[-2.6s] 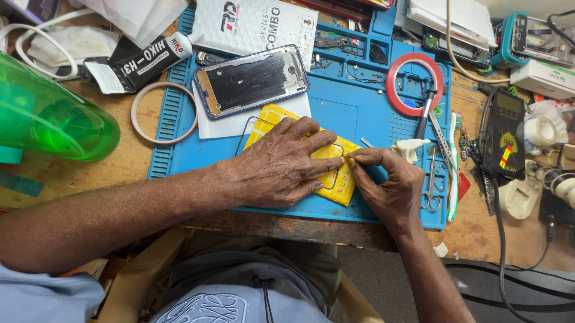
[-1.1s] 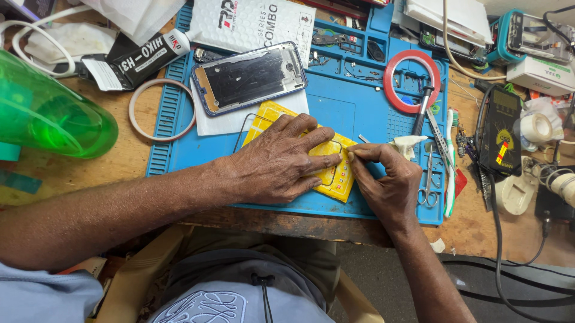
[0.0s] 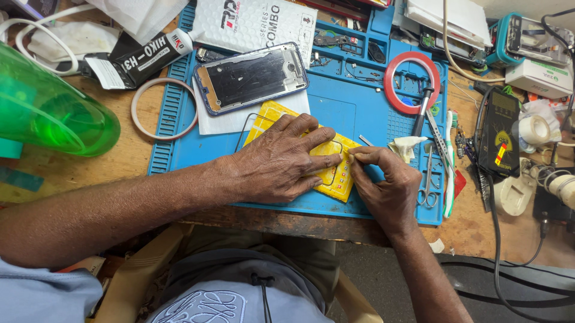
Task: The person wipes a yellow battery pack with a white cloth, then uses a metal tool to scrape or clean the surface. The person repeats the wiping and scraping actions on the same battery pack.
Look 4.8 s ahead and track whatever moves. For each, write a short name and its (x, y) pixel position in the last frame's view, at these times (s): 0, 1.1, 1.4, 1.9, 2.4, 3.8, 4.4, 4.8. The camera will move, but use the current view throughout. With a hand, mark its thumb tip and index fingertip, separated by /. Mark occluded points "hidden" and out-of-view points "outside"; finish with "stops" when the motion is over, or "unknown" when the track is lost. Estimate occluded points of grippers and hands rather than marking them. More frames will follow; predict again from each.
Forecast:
right hand: (351, 160)/(359, 157) (349, 161)/(355, 157) (349, 162)/(356, 158) (353, 155)/(358, 151) (353, 152)/(358, 145) (357, 156)/(356, 149) stops

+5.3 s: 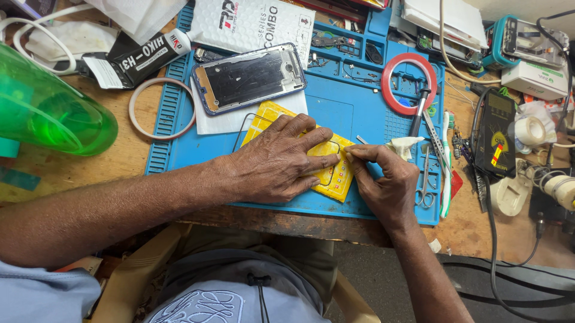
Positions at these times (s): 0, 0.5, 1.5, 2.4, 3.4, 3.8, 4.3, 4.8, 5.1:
small thin metal scraping tool: (344, 151) (343, 152) (344, 152) (342, 156) (344, 156) (343, 157) (345, 155) (343, 169) (340, 174)
left hand: (315, 187)/(337, 160) (314, 186)/(337, 159) (315, 187)/(337, 159) (315, 191)/(334, 146) (315, 189)/(333, 148) (315, 190)/(334, 148) (316, 191)/(335, 146) (318, 188)/(339, 148) (317, 187)/(338, 150)
right hand: (349, 156)/(353, 152) (348, 155)/(353, 151) (349, 158)/(354, 154) (348, 162)/(353, 159) (351, 161)/(355, 156) (352, 160)/(355, 156) (352, 161)/(355, 156) (352, 172)/(356, 166) (350, 179)/(352, 172)

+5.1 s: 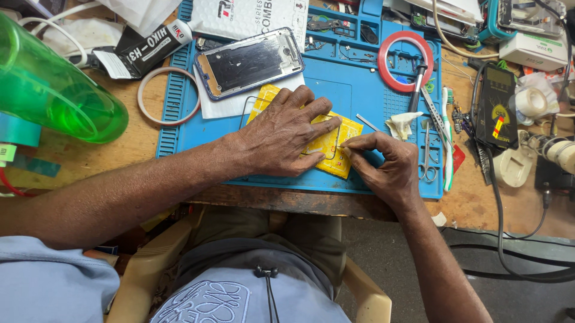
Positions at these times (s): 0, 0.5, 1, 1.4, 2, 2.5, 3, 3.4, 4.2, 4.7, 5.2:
left hand: (319, 161)/(337, 123) (319, 159)/(335, 122) (318, 160)/(334, 122) (319, 159)/(335, 122) (320, 160)/(335, 121) (320, 159)/(335, 121) (321, 160)/(335, 120) (327, 157)/(338, 122) stops
right hand: (350, 151)/(352, 144) (347, 156)/(350, 153) (347, 157)/(349, 154) (346, 158)/(350, 155) (347, 156)/(351, 150) (347, 161)/(351, 158) (348, 161)/(352, 158) (348, 156)/(353, 149) (349, 153)/(355, 150) (353, 152)/(358, 149) (346, 159)/(352, 158)

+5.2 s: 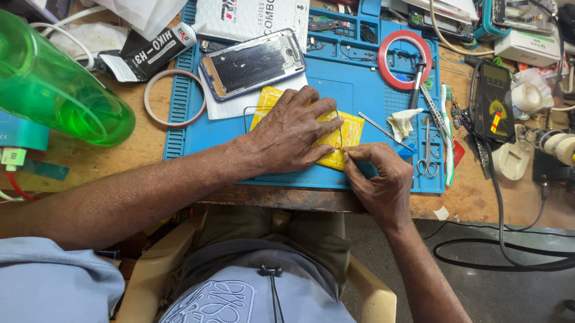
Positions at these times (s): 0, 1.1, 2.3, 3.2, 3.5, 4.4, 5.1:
thin black phone bezel frame: (293, 129) (293, 144) (294, 146) (293, 139) (292, 140) (289, 139) (299, 135)
small thin metal scraping tool: (343, 150) (343, 146) (341, 143) (317, 158) (332, 148) (335, 146) (340, 149)
left hand: (330, 152)/(338, 121) (325, 159)/(339, 130) (316, 159)/(339, 131) (315, 169)/(339, 130) (314, 169)/(338, 129) (311, 173)/(338, 129) (305, 162)/(338, 127)
right hand: (347, 157)/(352, 155) (349, 154)/(349, 149) (349, 153)/(348, 146) (327, 162)/(325, 154) (333, 158)/(334, 153) (335, 155)/(333, 151) (343, 172)/(345, 169)

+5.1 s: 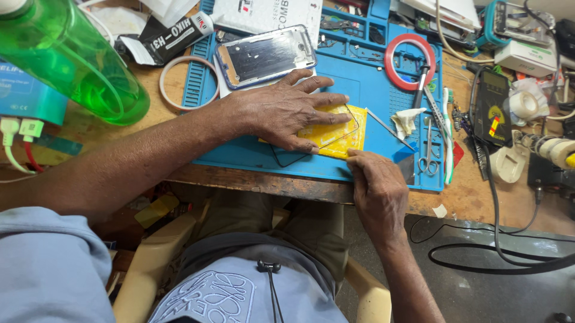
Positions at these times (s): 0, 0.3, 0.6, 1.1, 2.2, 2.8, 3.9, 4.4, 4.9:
small thin metal scraping tool: (349, 142) (351, 143) (349, 136) (333, 147) (335, 147) (358, 132) (348, 138) (339, 143) (361, 125)
left hand: (314, 154)/(348, 122) (321, 151)/(353, 127) (323, 152)/(349, 130) (322, 154)/(348, 132) (322, 154)/(350, 130) (321, 153)/(355, 124) (319, 155)/(350, 112) stops
right hand: (351, 164)/(353, 161) (355, 150)/(356, 144) (352, 143)/(355, 137) (338, 149)/(340, 144) (341, 152)/(342, 147) (363, 137)/(361, 130) (350, 142)/(352, 138) (345, 145)/(347, 138) (360, 137)/(361, 128)

